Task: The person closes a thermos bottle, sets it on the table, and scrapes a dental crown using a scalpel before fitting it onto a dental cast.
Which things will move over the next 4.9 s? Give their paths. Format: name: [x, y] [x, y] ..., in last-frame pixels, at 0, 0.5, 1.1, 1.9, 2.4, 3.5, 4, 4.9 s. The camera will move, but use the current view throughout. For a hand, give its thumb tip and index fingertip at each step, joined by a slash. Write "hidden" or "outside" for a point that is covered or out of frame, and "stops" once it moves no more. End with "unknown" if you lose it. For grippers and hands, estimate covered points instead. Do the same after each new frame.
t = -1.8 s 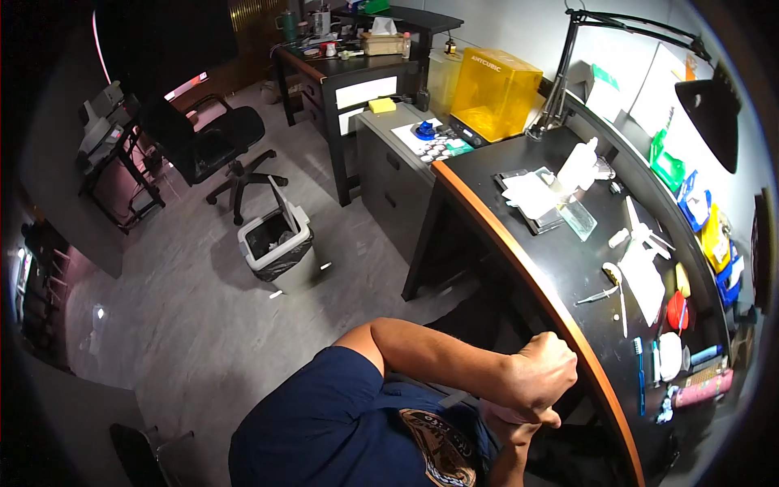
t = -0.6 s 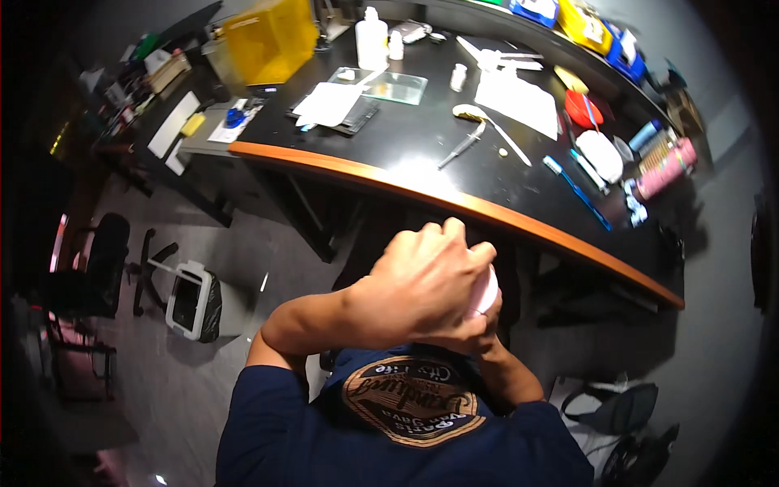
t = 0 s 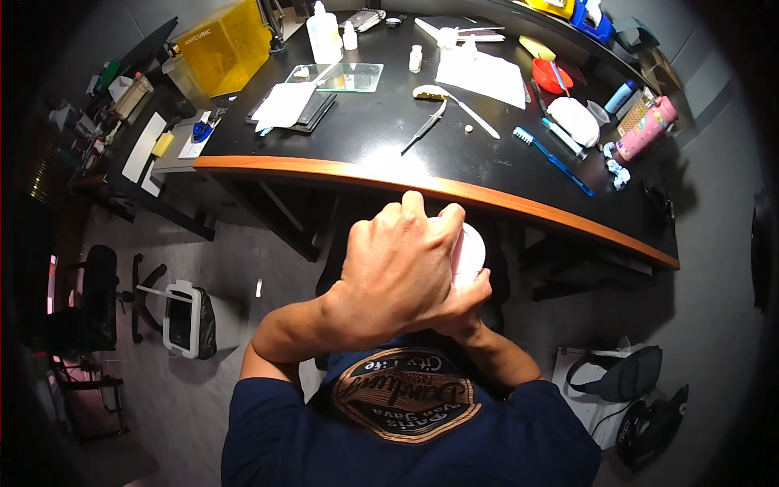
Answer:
pink thermos body: hidden [491, 304] [695, 308] [605, 319] hidden [459, 306] [611, 381] [578, 379]
pink thermos lid: [466, 257] [341, 260] [326, 272] [321, 264] [479, 294] [355, 300] [318, 309] [315, 329]
left hand: [477, 268]/[440, 222] [303, 235]/[361, 215] [278, 244]/[353, 234] [256, 246]/[342, 222] [480, 335]/[471, 238] [351, 350]/[362, 219] [293, 345]/[323, 240] [307, 383]/[321, 240]
right hand: [394, 281]/[439, 227] [451, 311]/[519, 252] unknown

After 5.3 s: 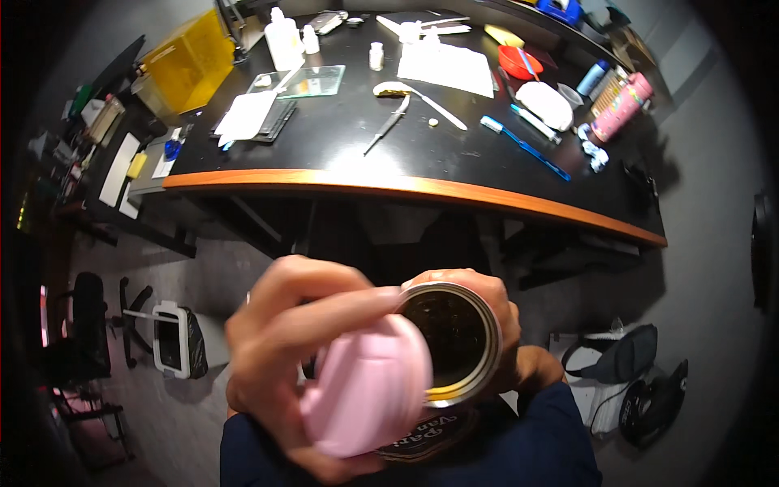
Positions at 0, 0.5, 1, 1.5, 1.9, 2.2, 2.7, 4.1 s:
pink thermos lid: [368, 387] [411, 323] [424, 296] [436, 339] [423, 270] [437, 318] [451, 281] [448, 443]
left hand: [391, 467]/[374, 284] [426, 363]/[442, 276] [463, 349]/[460, 282] [444, 363]/[486, 339] [449, 273]/[425, 224] [450, 345]/[493, 298] [467, 287]/[471, 243] [438, 464]/[477, 458]
right hand: [393, 382]/[431, 277] [384, 360]/[409, 273] [382, 330]/[409, 269] [427, 378]/[405, 328] [396, 297]/[424, 256] [413, 348]/[406, 292] [398, 309]/[429, 251] [472, 401]/[454, 354]

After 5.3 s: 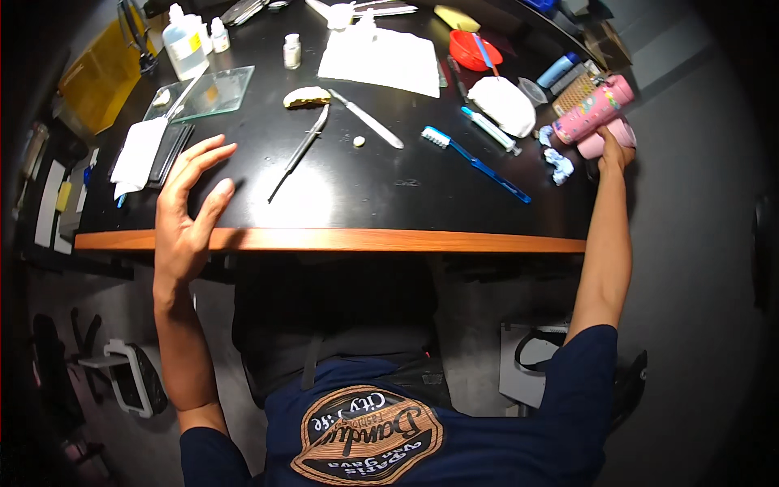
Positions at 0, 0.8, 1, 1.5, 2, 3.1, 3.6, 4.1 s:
left hand: [229, 182]/[230, 147] [264, 177]/[258, 142] [259, 173]/[250, 142] [252, 172]/[244, 145] [257, 166]/[249, 141] stops
right hand: [596, 121]/[620, 122] [616, 104]/[638, 105] [472, 69]/[472, 59] [374, 122]/[367, 116] [381, 112]/[380, 103] [362, 133]/[359, 124] [356, 125]/[354, 118] [358, 126]/[353, 116]

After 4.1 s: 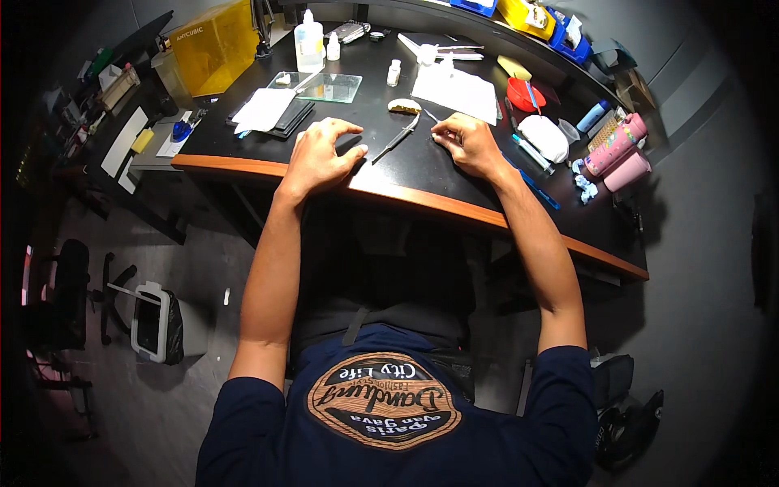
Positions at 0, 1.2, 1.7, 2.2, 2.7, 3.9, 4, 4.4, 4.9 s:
small dental crown: [435, 135] [431, 128] [430, 126] [428, 129] [429, 125] [445, 113] [443, 113] [439, 118] [435, 123]
left hand: [361, 144]/[355, 128] [418, 159]/[424, 124] [419, 166]/[425, 127] [415, 164]/[420, 134] [413, 157]/[414, 132] [418, 115]/[423, 101] [418, 119]/[425, 104] [425, 124]/[430, 111] [423, 132]/[428, 121]
right hand: [437, 136]/[434, 128] [431, 131]/[427, 122] [431, 130]/[427, 121] [429, 131]/[427, 123] [429, 130]/[430, 122] [444, 121]/[448, 113] [441, 123]/[446, 114] [438, 127]/[443, 117] [437, 133]/[438, 120]

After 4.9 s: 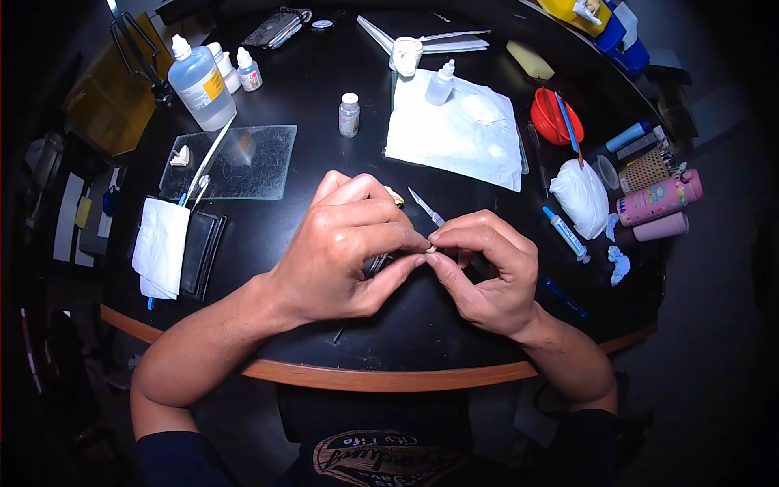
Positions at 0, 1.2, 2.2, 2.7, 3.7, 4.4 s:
left hand: [410, 256]/[417, 241] [417, 257]/[413, 236] [408, 240]/[415, 231] [412, 242]/[417, 236] [409, 247]/[416, 240] [411, 249]/[424, 234]
right hand: [433, 251]/[437, 236] [427, 256]/[429, 236] [420, 256]/[420, 241] stops

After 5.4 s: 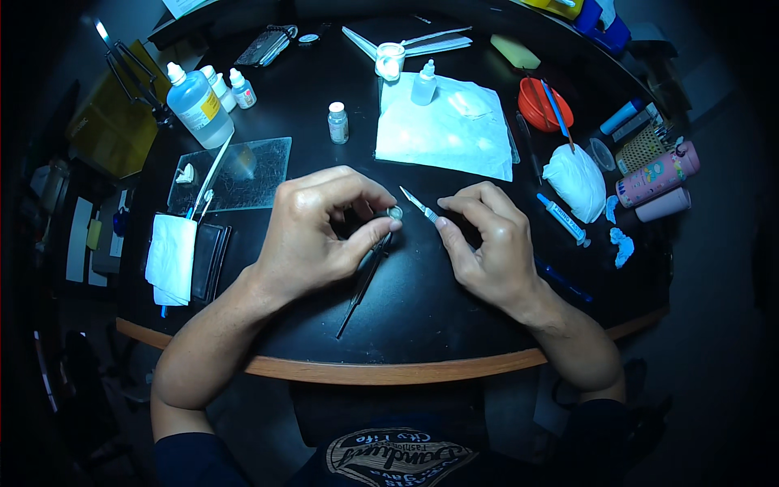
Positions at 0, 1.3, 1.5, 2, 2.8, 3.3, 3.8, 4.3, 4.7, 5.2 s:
small dental crown: [396, 213] [388, 204] [391, 207] [398, 221] [405, 239] [406, 244] stops
metal scalpel: [432, 215] [474, 252] [487, 260] [472, 266] [479, 282] [484, 281] [487, 276] [486, 278] [485, 284] [482, 287]
left hand: [391, 223]/[388, 208] [393, 218]/[390, 195] [392, 221]/[393, 197] [402, 233]/[401, 212] [404, 248]/[408, 228] [406, 253]/[408, 235] stops
right hand: [444, 216]/[445, 205] [466, 251]/[457, 210] [443, 258]/[466, 231] [429, 258]/[432, 228] [420, 265]/[428, 255] [419, 268]/[428, 260] [422, 262]/[432, 257] [418, 268]/[430, 264] stops

